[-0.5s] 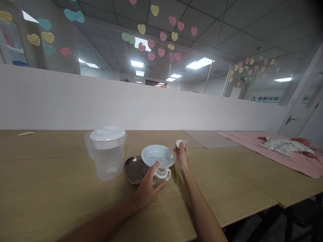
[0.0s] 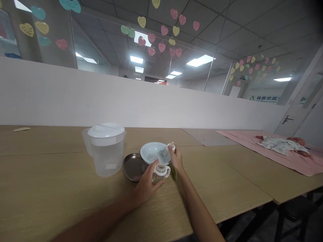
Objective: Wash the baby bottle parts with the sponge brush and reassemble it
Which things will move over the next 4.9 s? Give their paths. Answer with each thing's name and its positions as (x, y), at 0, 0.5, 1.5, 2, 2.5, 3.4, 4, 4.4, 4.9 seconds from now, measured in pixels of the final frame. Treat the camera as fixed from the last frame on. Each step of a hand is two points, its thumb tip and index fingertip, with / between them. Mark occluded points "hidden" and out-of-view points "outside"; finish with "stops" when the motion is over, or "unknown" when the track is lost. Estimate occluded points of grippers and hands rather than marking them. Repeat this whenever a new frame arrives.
clear plastic pitcher with white lid: (107, 150) (107, 150) (107, 150) (107, 150) (107, 150) (108, 149) (115, 147) (129, 143) (129, 142)
white screw ring: (172, 147) (173, 149) (179, 156) (191, 151) (170, 155) (161, 159) stops
left hand: (162, 180)/(159, 161) (162, 182)/(159, 162) (179, 159)/(180, 153) (170, 145)/(172, 143) (150, 155)/(153, 149) (92, 123)/(90, 130) (106, 123)/(109, 121) (135, 129)/(138, 126) (138, 130)/(141, 128)

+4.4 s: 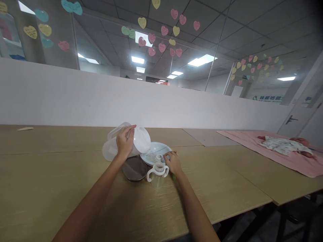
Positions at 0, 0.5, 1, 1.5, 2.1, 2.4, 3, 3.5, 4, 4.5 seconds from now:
clear plastic pitcher with white lid: (127, 143) (128, 142) (124, 137) (137, 149) (131, 143) (115, 140) (110, 146) stops
left hand: (133, 129)/(136, 126) (136, 130)/(139, 128) (125, 123)/(129, 121) (151, 133)/(154, 131) (135, 124)/(137, 119) (100, 119)/(98, 115) (91, 128)/(90, 125) (88, 127)/(85, 125) (159, 158)/(159, 159) (159, 161)/(155, 163)
right hand: (165, 156)/(164, 157) (165, 155)/(164, 157) (165, 155)/(164, 157) (166, 155)/(165, 157) (166, 155)/(165, 158) (166, 155)/(165, 158) (166, 156)/(164, 158) (178, 155)/(176, 154) (169, 162)/(171, 162) (170, 162)/(171, 162)

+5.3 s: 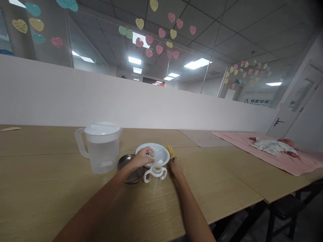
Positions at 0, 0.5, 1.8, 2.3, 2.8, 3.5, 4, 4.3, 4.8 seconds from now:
yellow sponge brush with green handle: (172, 157) (173, 147) (166, 151) (161, 152) (158, 156) (165, 150) (168, 147) stops
thin straw with disc and white weight: (151, 156) (146, 148) (140, 147) (140, 146) (136, 144) (124, 163) (123, 168) stops
left hand: (155, 162)/(154, 153) (151, 147)/(148, 146) (146, 140)/(144, 136) (150, 142)/(148, 139) (145, 138)/(141, 137) (134, 153)/(135, 150) unknown
right hand: (171, 159)/(171, 162) (176, 150)/(174, 152) (173, 153)/(170, 159) (169, 154)/(169, 162) (167, 155)/(168, 163) (173, 152)/(171, 155) (173, 155)/(170, 153) stops

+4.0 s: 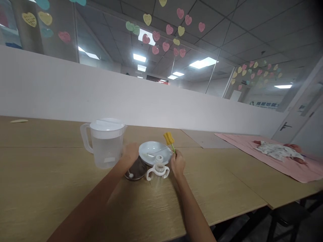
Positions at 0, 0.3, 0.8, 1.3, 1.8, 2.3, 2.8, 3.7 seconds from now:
yellow sponge brush with green handle: (172, 145) (171, 145) (172, 145) (173, 144) (172, 145) (165, 146) (168, 147) (170, 146)
clear bottle cap: hidden hidden hidden hidden (152, 151) (149, 136) (159, 140) (134, 154)
right hand: (176, 154)/(173, 152) (175, 154)/(173, 152) (176, 154)/(172, 151) (176, 154)/(173, 151) (176, 154)/(173, 152) (171, 154)/(168, 147) (173, 155)/(170, 147) (174, 153)/(172, 148)

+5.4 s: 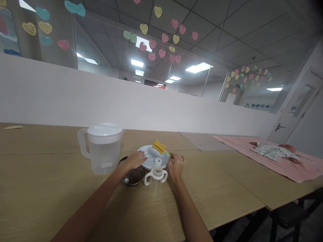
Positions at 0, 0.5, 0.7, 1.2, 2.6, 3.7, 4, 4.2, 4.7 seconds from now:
white screw ring: (158, 161) (158, 161) (158, 161) (158, 161) hidden (133, 156) (134, 171) (135, 170) (137, 173)
clear silicone nipple: hidden (145, 143) (152, 142) (143, 145) (132, 173) (132, 173) hidden hidden hidden
left hand: (147, 158)/(147, 156) (145, 146)/(146, 144) (149, 144)/(150, 141) (142, 151)/(144, 149) unknown
right hand: (173, 157)/(169, 155) (173, 156)/(170, 151) (169, 157)/(166, 149) (167, 159)/(162, 153) (173, 157)/(169, 151) (169, 160)/(165, 155) stops

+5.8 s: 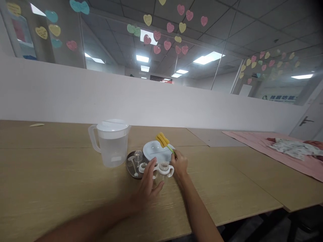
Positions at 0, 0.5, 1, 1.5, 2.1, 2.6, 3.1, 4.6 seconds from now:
clear baby bottle with white handles: (163, 173) (159, 162) (155, 151) (152, 142) (151, 144) (150, 142) (152, 146) (145, 146)
yellow sponge brush with green handle: (168, 145) (170, 145) (184, 141) (183, 139) (178, 142) (174, 144) (166, 147) (183, 143)
right hand: (175, 154)/(172, 151) (177, 154)/(174, 151) (185, 151)/(183, 150) (188, 149)/(186, 145) (190, 150)/(185, 144) (187, 151)/(180, 145) (180, 151)/(173, 146) (194, 153)/(190, 147)

